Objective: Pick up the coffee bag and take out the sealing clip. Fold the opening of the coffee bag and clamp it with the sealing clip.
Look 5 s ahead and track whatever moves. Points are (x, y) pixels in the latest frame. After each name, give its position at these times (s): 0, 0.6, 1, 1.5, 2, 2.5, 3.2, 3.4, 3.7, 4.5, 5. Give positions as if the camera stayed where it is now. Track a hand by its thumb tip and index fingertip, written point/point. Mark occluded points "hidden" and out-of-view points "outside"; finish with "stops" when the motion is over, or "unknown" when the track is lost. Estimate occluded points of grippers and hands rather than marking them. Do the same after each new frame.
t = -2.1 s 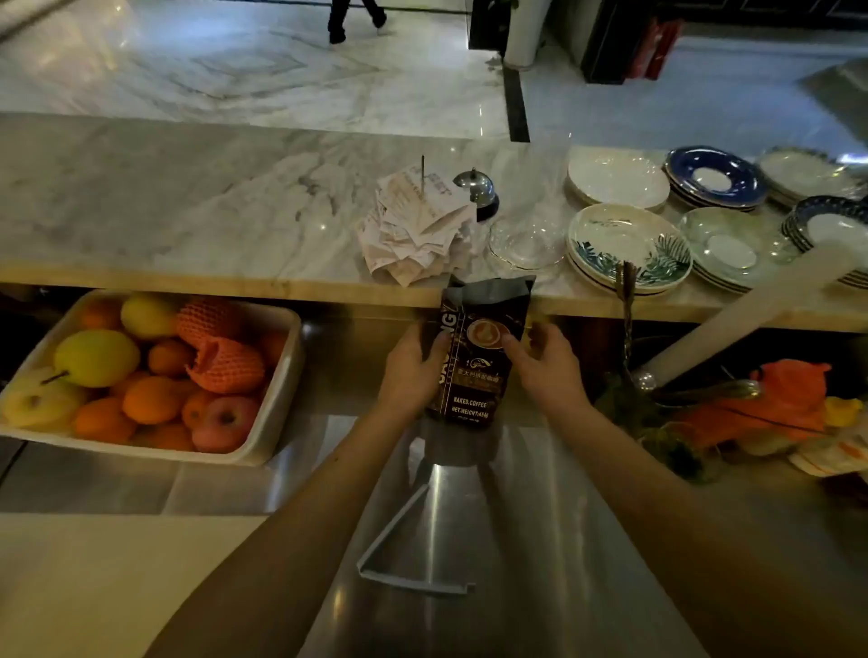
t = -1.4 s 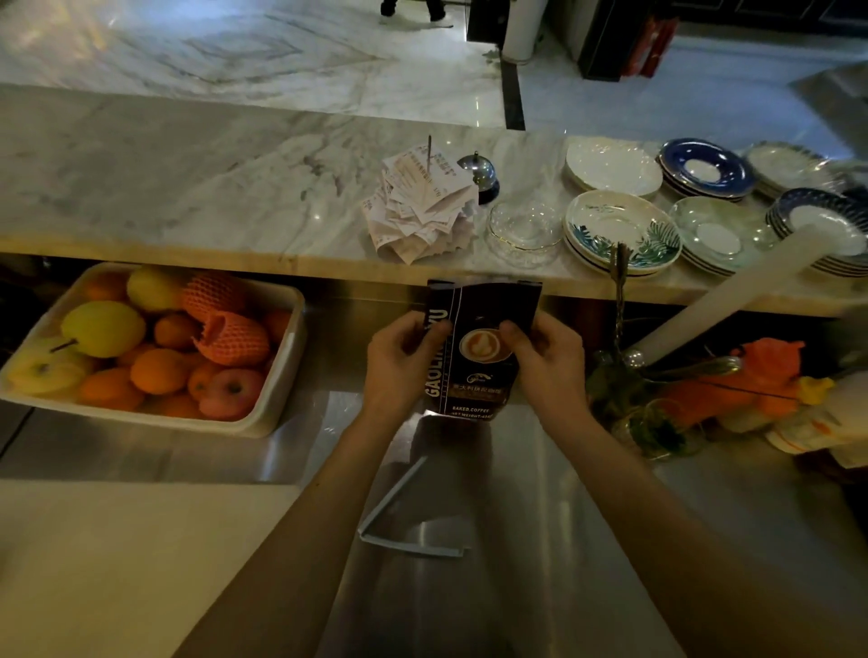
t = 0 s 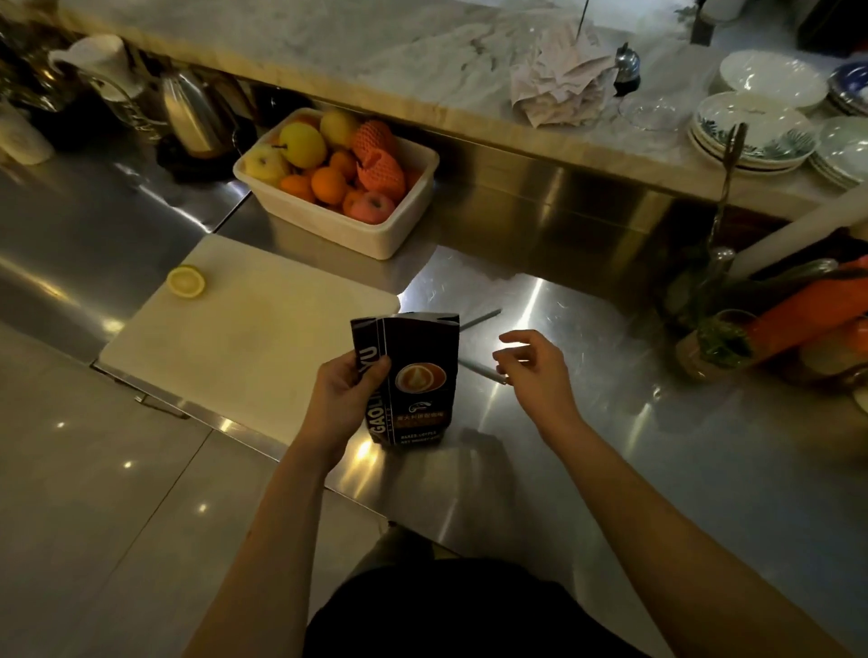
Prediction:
black coffee bag: (410, 380) (372, 351) (363, 346) (381, 344) (480, 354) (542, 375) (506, 368) (507, 369) (517, 372) stops
light blue sealing clip: (477, 355) (477, 355) (472, 321) (479, 341) (566, 357) (637, 391) (571, 334) (567, 329) (581, 337) (582, 350) (587, 352)
left hand: (380, 359)/(395, 349) (347, 331)/(359, 322) (341, 326)/(353, 315) (365, 318)/(376, 310) (466, 327)/(477, 322) (523, 329)/(531, 328) (501, 300)/(503, 313) (490, 292)/(500, 325) (492, 292)/(502, 329) (498, 313)/(508, 309) (492, 337)/(506, 326)
right hand: (499, 352)/(499, 337) (440, 347)/(443, 326) (447, 347)/(447, 339) (481, 308)/(487, 306) (592, 315)/(583, 311) (621, 311)/(606, 320) (532, 314)/(535, 326) (533, 316)/(542, 334) (555, 315)/(547, 333) (549, 330)/(549, 336) (559, 342)/(554, 346)

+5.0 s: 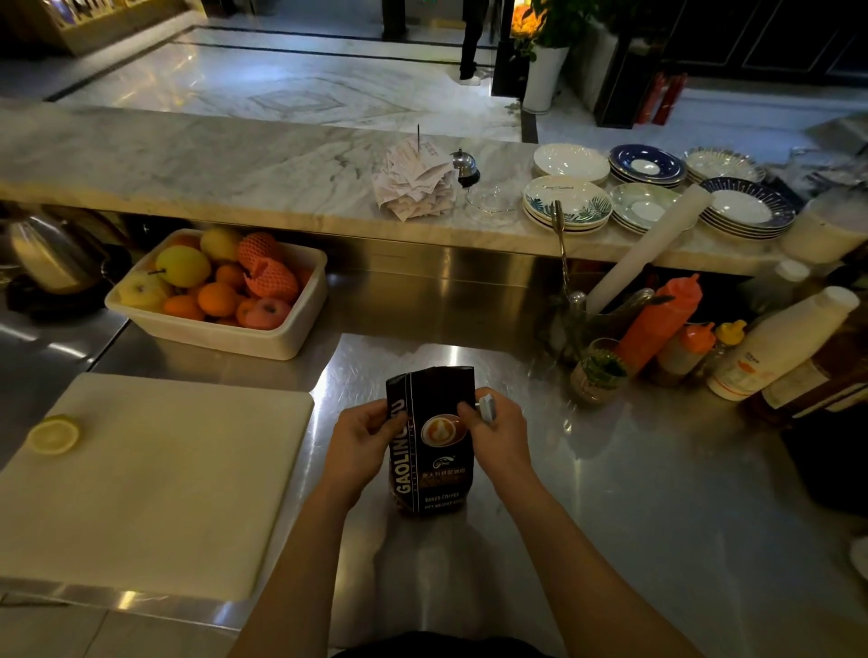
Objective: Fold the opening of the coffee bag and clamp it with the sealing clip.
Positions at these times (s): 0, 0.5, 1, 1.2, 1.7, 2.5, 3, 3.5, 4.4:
black coffee bag: (433, 440) (429, 445) (428, 444) (437, 439) (432, 440) (435, 459) stops
light blue sealing clip: (487, 410) (488, 416) (481, 405) (479, 395) (503, 403) (492, 416) (473, 423) (485, 423) (499, 410)
left hand: (402, 416)/(413, 402) (415, 422)/(421, 413) (419, 400)/(418, 392) (416, 394)/(426, 386) (411, 415)/(423, 395) (422, 413)/(425, 407) (422, 426)/(426, 421) (419, 424)/(427, 416) (414, 433)/(418, 431)
right hand: (463, 405)/(459, 410) (451, 418)/(451, 406) (444, 397)/(446, 397) (452, 382)/(456, 396) (475, 389)/(465, 385) (457, 422)/(461, 419) (447, 416)/(447, 426) (458, 417)/(453, 428) (479, 399)/(486, 394)

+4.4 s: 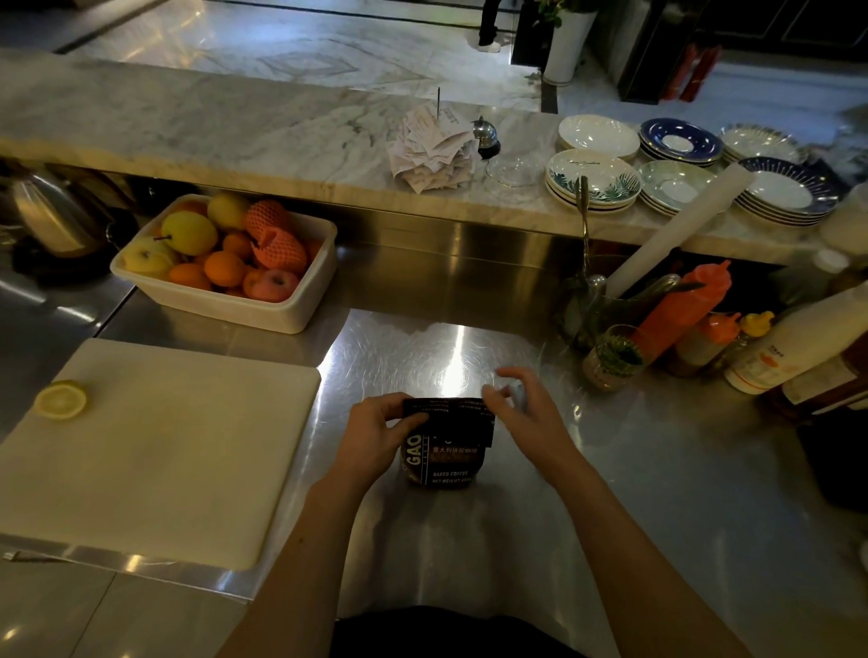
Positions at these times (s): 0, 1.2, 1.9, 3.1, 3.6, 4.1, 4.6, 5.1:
light blue sealing clip: (511, 395) (466, 416) (450, 419) (445, 411) stops
left hand: (423, 415)/(428, 413) (421, 412)/(428, 406) (423, 416)/(428, 409) (406, 410)/(408, 395) (406, 412)/(406, 408) (407, 409)/(410, 404) (404, 410)/(407, 407) (412, 405)/(403, 413)
right hand: (492, 384)/(499, 378) (503, 397)/(503, 393) (484, 402)/(477, 392) (480, 411)/(474, 407) stops

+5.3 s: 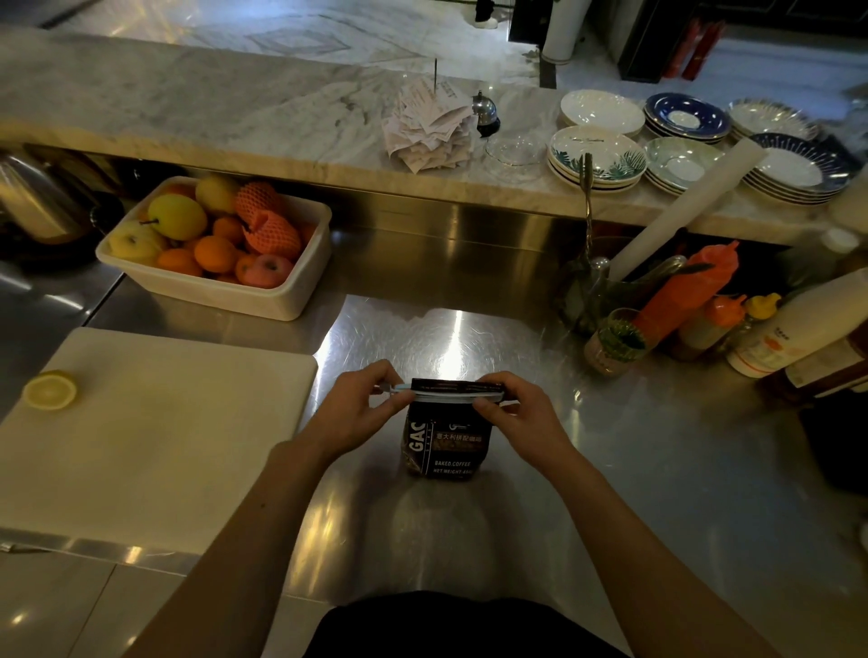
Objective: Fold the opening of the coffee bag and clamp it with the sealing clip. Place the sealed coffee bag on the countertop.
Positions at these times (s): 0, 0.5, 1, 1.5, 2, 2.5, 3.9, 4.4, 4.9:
black coffee bag: (448, 430) (433, 427) (276, 449) outside hidden hidden hidden hidden hidden
light blue sealing clip: (445, 396) (431, 396) (267, 410) outside hidden hidden hidden hidden hidden
left hand: (410, 391)/(400, 394) (399, 401)/(397, 383) (229, 427)/(219, 404) outside unknown
right hand: (475, 399)/(474, 388) (454, 401)/(450, 385) (303, 410)/(305, 385) outside unknown

